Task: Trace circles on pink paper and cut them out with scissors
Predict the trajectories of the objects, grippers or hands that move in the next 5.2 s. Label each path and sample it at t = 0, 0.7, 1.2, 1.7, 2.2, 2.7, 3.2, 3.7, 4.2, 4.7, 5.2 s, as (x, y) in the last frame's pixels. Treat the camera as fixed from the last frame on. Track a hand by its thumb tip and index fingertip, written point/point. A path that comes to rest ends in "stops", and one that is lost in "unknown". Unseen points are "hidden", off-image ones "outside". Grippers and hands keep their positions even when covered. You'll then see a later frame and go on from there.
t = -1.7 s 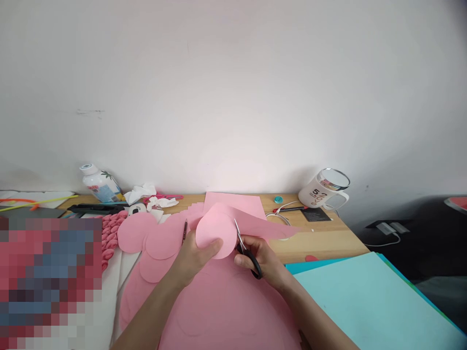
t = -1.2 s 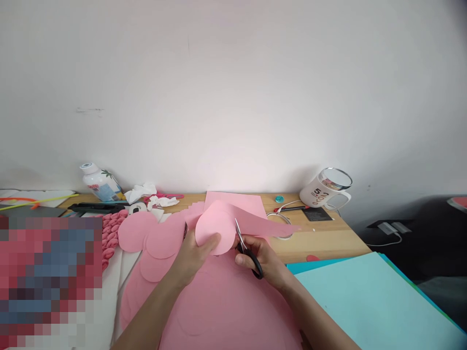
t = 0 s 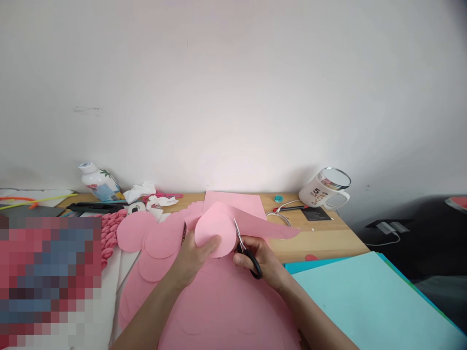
left hand: (225, 236)/(219, 221) (225, 237)/(221, 228) (223, 235)/(220, 228) (222, 233)/(221, 232) (221, 235)/(221, 233) (221, 236)/(220, 229) (220, 230)/(221, 233) (230, 244)/(225, 234) (228, 244)/(223, 245) stops

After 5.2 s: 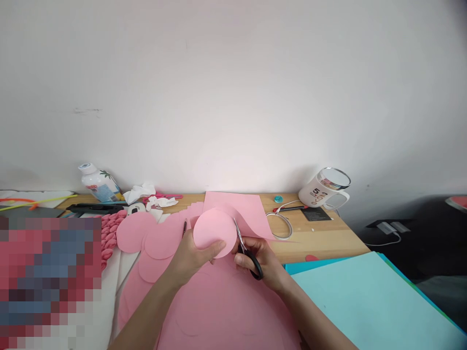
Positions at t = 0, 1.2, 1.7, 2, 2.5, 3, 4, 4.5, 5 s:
black-handled scissors: (245, 251) (244, 251) (247, 252) (241, 255) stops
left hand: (227, 242)/(221, 245) (220, 232)/(217, 250) (225, 237)/(228, 257) (219, 235)/(222, 259) (220, 236)/(221, 254) (222, 240)/(224, 258) (222, 240)/(224, 252) stops
right hand: (234, 256)/(237, 261) (233, 258)/(239, 263) (232, 259)/(238, 246) (231, 266)/(232, 259) (222, 267)/(232, 263) (229, 268)/(232, 266) (229, 264)/(233, 267) stops

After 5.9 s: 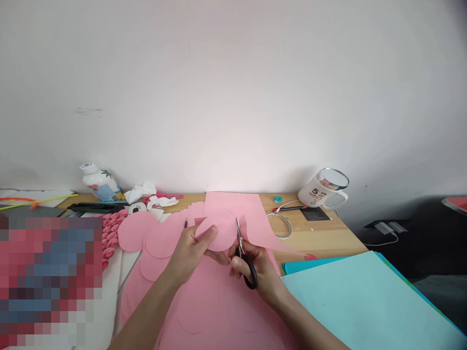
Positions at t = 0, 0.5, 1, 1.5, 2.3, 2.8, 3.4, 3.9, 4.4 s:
pink paper sheet with a round cutout: (232, 219) (233, 217) (233, 218) (233, 219) (229, 208) (213, 215) (215, 217) (219, 219) (219, 220)
left hand: (220, 229)/(228, 245) (225, 231)/(222, 251) (222, 227)/(230, 231) (218, 227)/(232, 239) (220, 242)/(229, 215) (217, 229)/(212, 248) (224, 232)/(224, 251) (226, 235)/(228, 252) (228, 238)/(227, 258)
right hand: (229, 258)/(235, 266) (230, 260)/(233, 263) (228, 266)/(233, 265) (228, 277)/(232, 271) (228, 271)/(229, 263) (227, 256)/(228, 263) (228, 259)/(227, 258) (232, 256)/(233, 259) (231, 257)/(234, 261)

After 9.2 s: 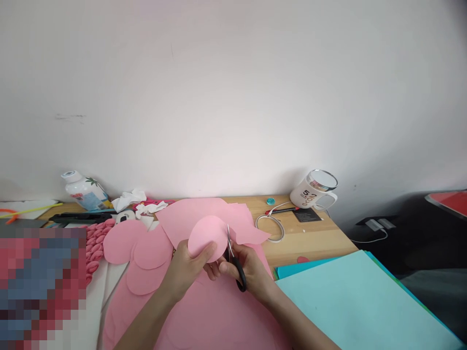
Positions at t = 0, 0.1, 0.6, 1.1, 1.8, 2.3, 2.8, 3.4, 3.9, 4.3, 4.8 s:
left hand: (220, 247)/(221, 265) (220, 246)/(219, 265) (220, 246)/(224, 256) (216, 239)/(221, 254) (215, 239)/(220, 257) (216, 240)/(221, 258) (218, 242)/(220, 261) (220, 244)/(219, 264) stops

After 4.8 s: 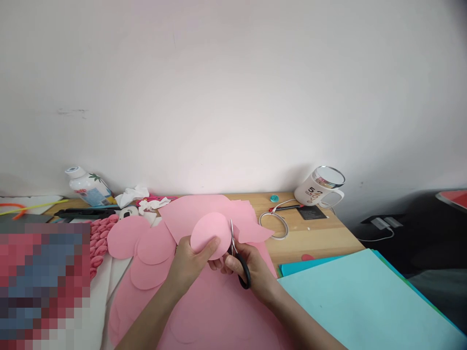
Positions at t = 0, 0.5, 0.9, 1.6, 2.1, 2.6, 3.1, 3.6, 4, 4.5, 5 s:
left hand: (222, 240)/(223, 261) (220, 239)/(221, 257) (218, 237)/(219, 255) (217, 236)/(217, 254) (215, 234)/(219, 250) (218, 239)/(219, 258) (217, 238)/(219, 257) (215, 235)/(216, 258) (216, 234)/(216, 256) (216, 233)/(219, 254) (213, 231)/(216, 253)
right hand: (225, 258)/(230, 267) (225, 258)/(230, 267) (224, 259)/(227, 265) (226, 260)/(232, 270) (225, 259)/(233, 270) (225, 260)/(232, 268) (224, 261)/(227, 266) (224, 258)/(226, 264) (225, 257)/(229, 265) (225, 257)/(230, 266) (230, 246)/(234, 259)

